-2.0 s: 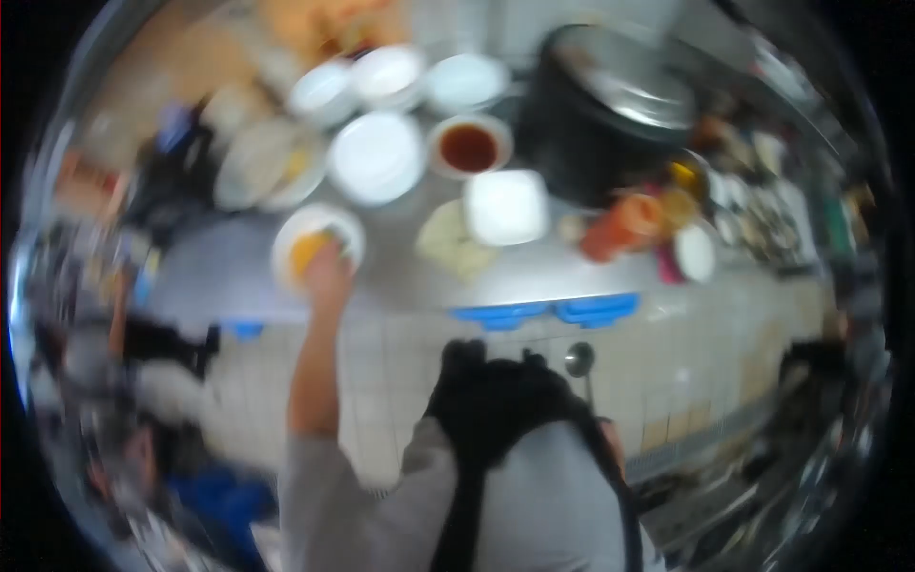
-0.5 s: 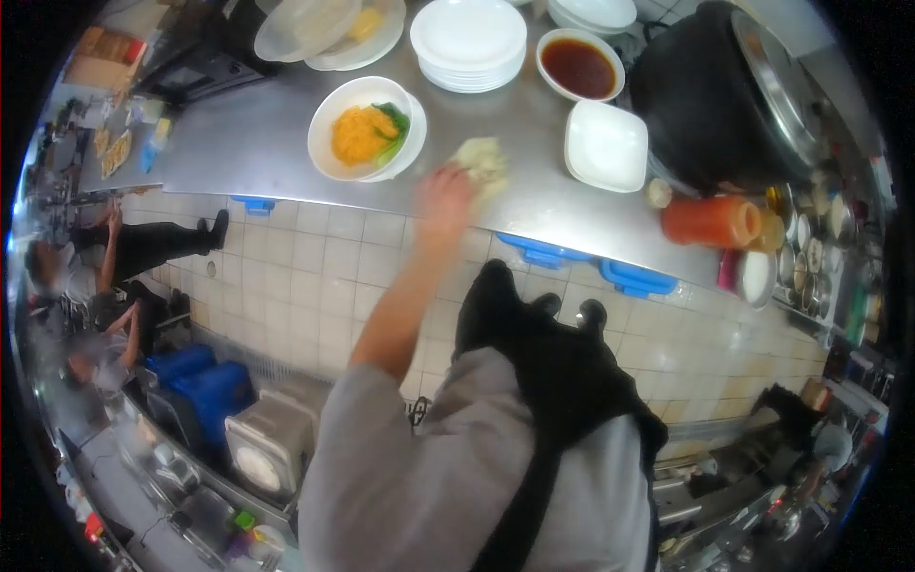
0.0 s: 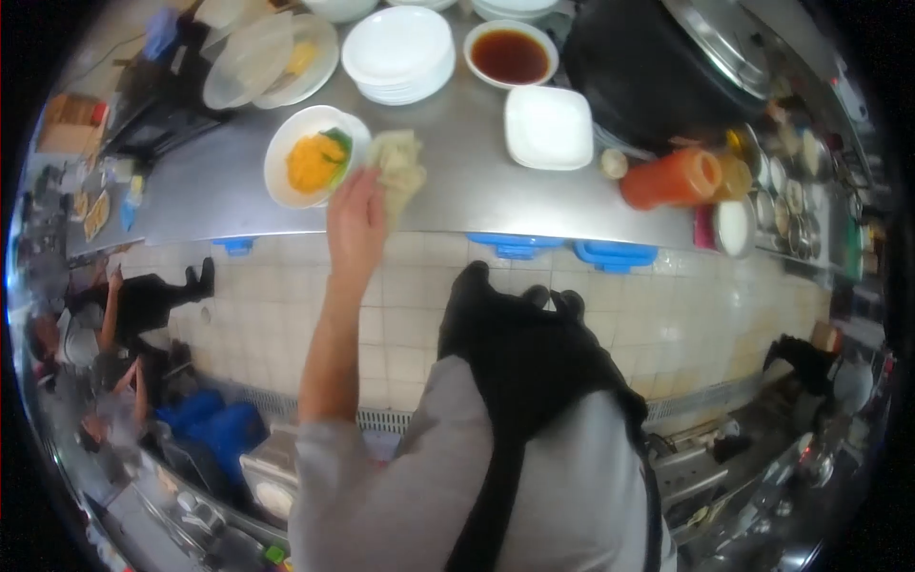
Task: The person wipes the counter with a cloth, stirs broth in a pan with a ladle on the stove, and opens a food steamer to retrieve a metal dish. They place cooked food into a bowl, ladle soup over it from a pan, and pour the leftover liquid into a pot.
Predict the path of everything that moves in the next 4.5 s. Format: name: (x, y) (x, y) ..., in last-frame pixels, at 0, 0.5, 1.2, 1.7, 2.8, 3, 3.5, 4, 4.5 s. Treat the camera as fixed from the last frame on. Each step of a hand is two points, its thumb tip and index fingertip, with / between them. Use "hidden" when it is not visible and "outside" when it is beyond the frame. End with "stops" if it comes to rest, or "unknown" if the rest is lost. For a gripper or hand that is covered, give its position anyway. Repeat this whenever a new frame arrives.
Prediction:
long steel ladle: (580, 308) (587, 318) (600, 338) (605, 377) (633, 414) (652, 404) (686, 385) (693, 390) (714, 391)
pale yellow-green cloth: (396, 169) (555, 218) (406, 178) (392, 180) (392, 180) (392, 180) hidden hidden hidden
left hand: (381, 195)/(379, 178) (547, 234)/(558, 212) (403, 198)/(417, 172) (487, 250)/(499, 228) (825, 507)/(825, 489) unknown
right hand: (596, 373)/(594, 373) (598, 388)/(596, 384) (590, 377)/(588, 379) (590, 408)/(585, 411) (620, 429)/(615, 432) (639, 419)/(632, 422) (671, 399)/(666, 400) (683, 399)/(679, 400) (706, 398)/(699, 400)

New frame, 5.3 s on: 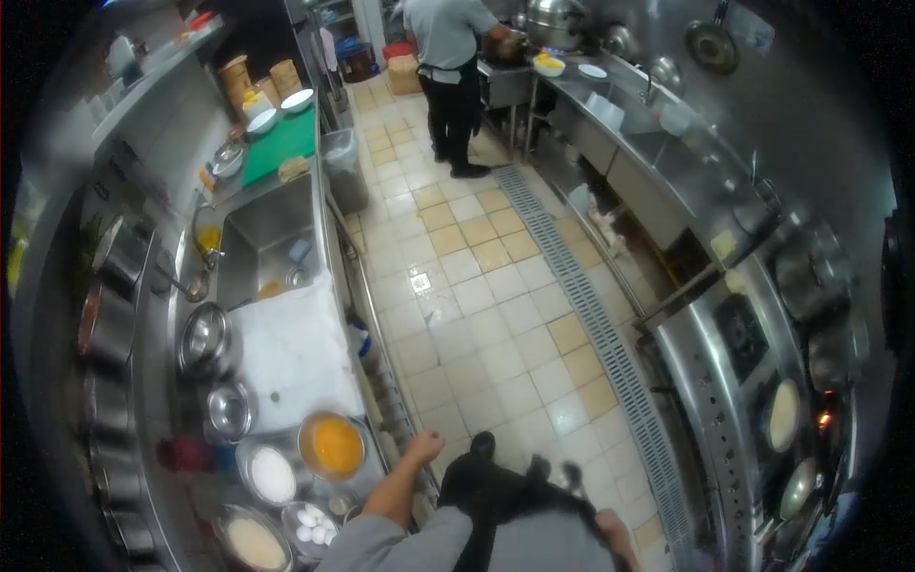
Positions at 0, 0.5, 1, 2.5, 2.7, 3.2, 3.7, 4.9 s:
long steel ladle: (583, 492) (571, 485) (614, 533) (631, 526) (665, 532) (744, 521) (763, 493) (791, 435)
crumpled yellow cloth: (735, 282) (735, 282) (735, 282) (735, 282) (735, 282) (735, 282) (735, 282) (714, 321)
left hand: (444, 440)/(437, 434) (460, 454)/(452, 448) (501, 474)/(493, 466) (502, 430)/(495, 424) (510, 420)/(504, 411) (610, 430)/(604, 421) (651, 404)/(645, 398) (723, 335)/(727, 325)
right hand: (587, 521)/(589, 523) (581, 517)/(582, 520) (606, 554)/(603, 558) (613, 546)/(610, 547) (630, 554)/(629, 552) (713, 548)/(715, 539) (741, 515)/(741, 510) (777, 446)/(774, 449)

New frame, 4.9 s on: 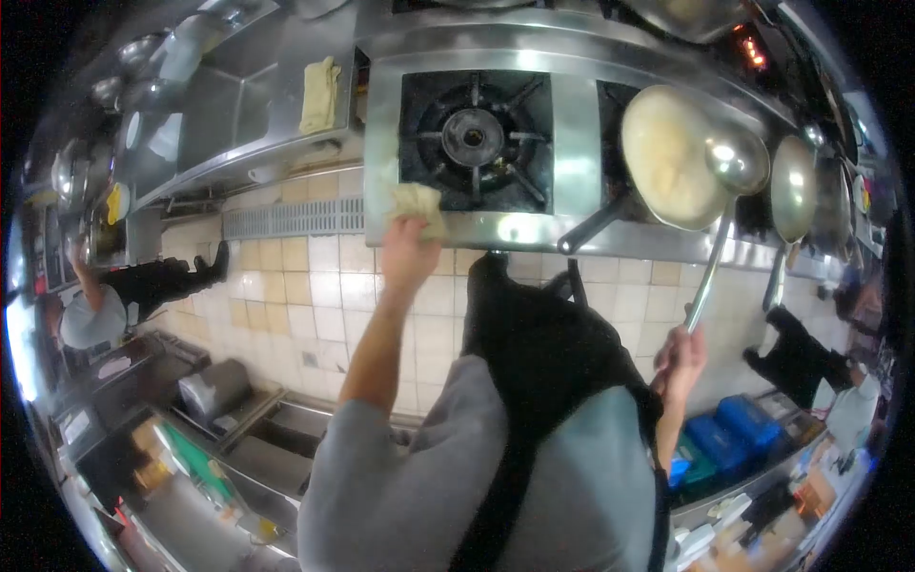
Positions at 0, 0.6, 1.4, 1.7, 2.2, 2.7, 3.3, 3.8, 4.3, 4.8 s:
long steel ladle: (716, 257) (740, 271) (723, 256) (730, 252) (739, 273) (736, 282) (716, 288) (688, 261) (326, 196) (262, 126)
crumpled yellow cloth: (419, 209) (536, 177) (583, 199) (467, 171) (432, 188) stops
left hand: (438, 241)/(427, 222) (554, 196)/(542, 170) (563, 208)/(588, 199) (469, 205)/(468, 178) (452, 237)/(434, 210) (436, 296)/(419, 281) (450, 314)/(431, 298) (469, 409)/(450, 403) (401, 407)/(393, 405) (388, 395)/(382, 391)
right hand: (683, 328)/(688, 309) (706, 338)/(709, 319) (693, 332)/(700, 318) (708, 330)/(714, 312) (731, 344)/(735, 325) (736, 352)/(738, 334) (718, 363)/(712, 343) (705, 372)/(696, 329) (366, 237)/(367, 229) (293, 183)/(296, 148)

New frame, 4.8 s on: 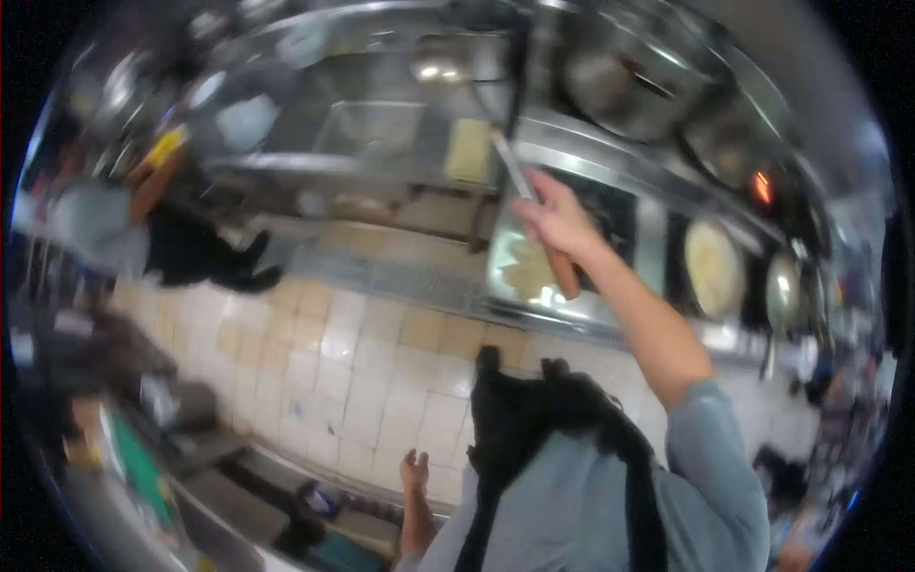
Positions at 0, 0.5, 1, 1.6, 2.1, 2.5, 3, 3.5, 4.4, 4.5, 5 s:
long steel ladle: (500, 143) (694, 302) (760, 361) (739, 338) (727, 320) (731, 327) (741, 341) (755, 346) (665, 438) (659, 438) (661, 429)
left hand: (426, 454)/(413, 451) (440, 419)/(430, 410) (525, 418)/(510, 406) (504, 386)/(491, 376) (510, 358)/(501, 349) (515, 353)/(506, 342) (516, 353)/(507, 343) (569, 355)/(558, 347) (680, 354)/(669, 356) (681, 352)/(672, 357) (684, 349)/(681, 353)
right hand: (517, 202)/(514, 177) (686, 367)/(691, 332) (742, 401)/(746, 382) (730, 356)/(730, 349) (725, 355)/(719, 346) (730, 360)/(721, 349) (730, 369)/(728, 359) (734, 383)/(741, 375) (655, 464)/(655, 457) (650, 462)/(649, 455) (652, 451)/(650, 446)

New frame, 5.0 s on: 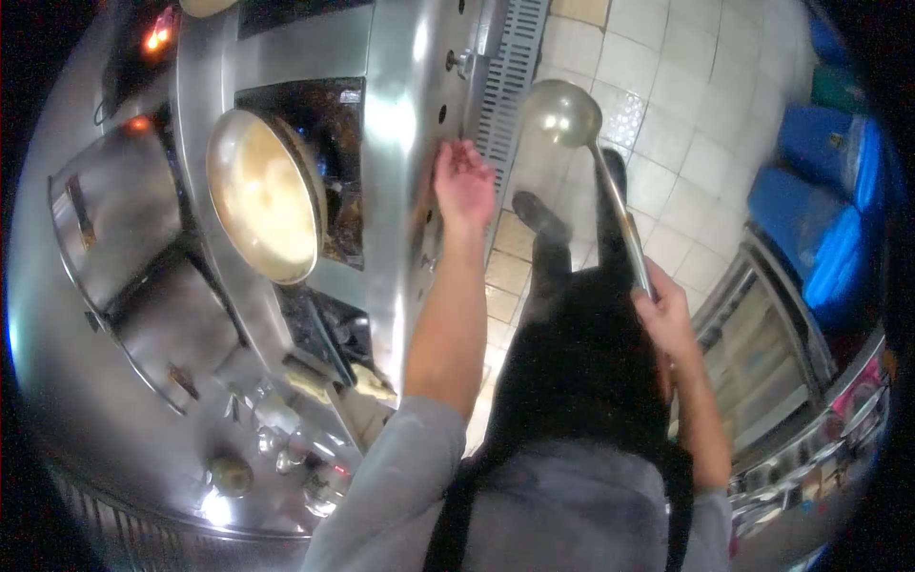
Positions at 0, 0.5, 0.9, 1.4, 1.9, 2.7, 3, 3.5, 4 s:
long steel ladle: (619, 214) (626, 198) (618, 195) (631, 209) (359, 293) (276, 266) (242, 297) (211, 473) (273, 506)
left hand: (442, 147)/(453, 149) (449, 150)/(452, 153) (447, 148)/(452, 152) (486, 347)/(485, 326) (418, 410)/(432, 382) (370, 460)/(366, 433) (343, 447)/(331, 429) (259, 467)/(238, 453) (275, 538)/(259, 530)
right hand: (637, 291)/(640, 261) (637, 268)/(635, 242) (631, 259)/(630, 233) (655, 332)/(649, 287) (507, 416)/(497, 365) (347, 331)/(326, 288) (320, 392)/(298, 341) outside outside

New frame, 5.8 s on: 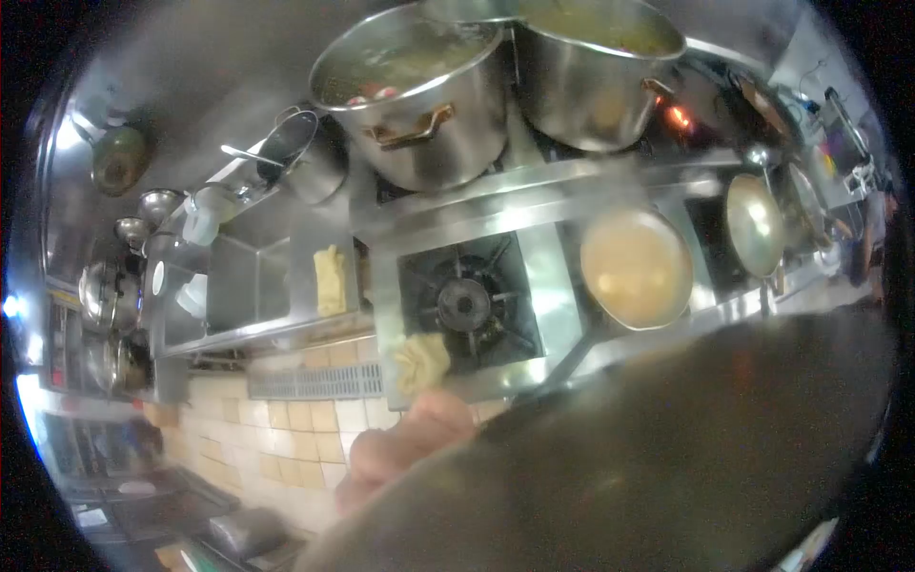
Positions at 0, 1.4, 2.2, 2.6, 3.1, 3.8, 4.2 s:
long steel ladle: (672, 472) (713, 276) (699, 260) (712, 276) hidden hidden hidden
left hand: (495, 465)/(471, 412) (440, 496)/(425, 493) (554, 553)/(529, 555) (540, 561)/(523, 563) outside/(466, 571) outside (397, 552)/(402, 550)

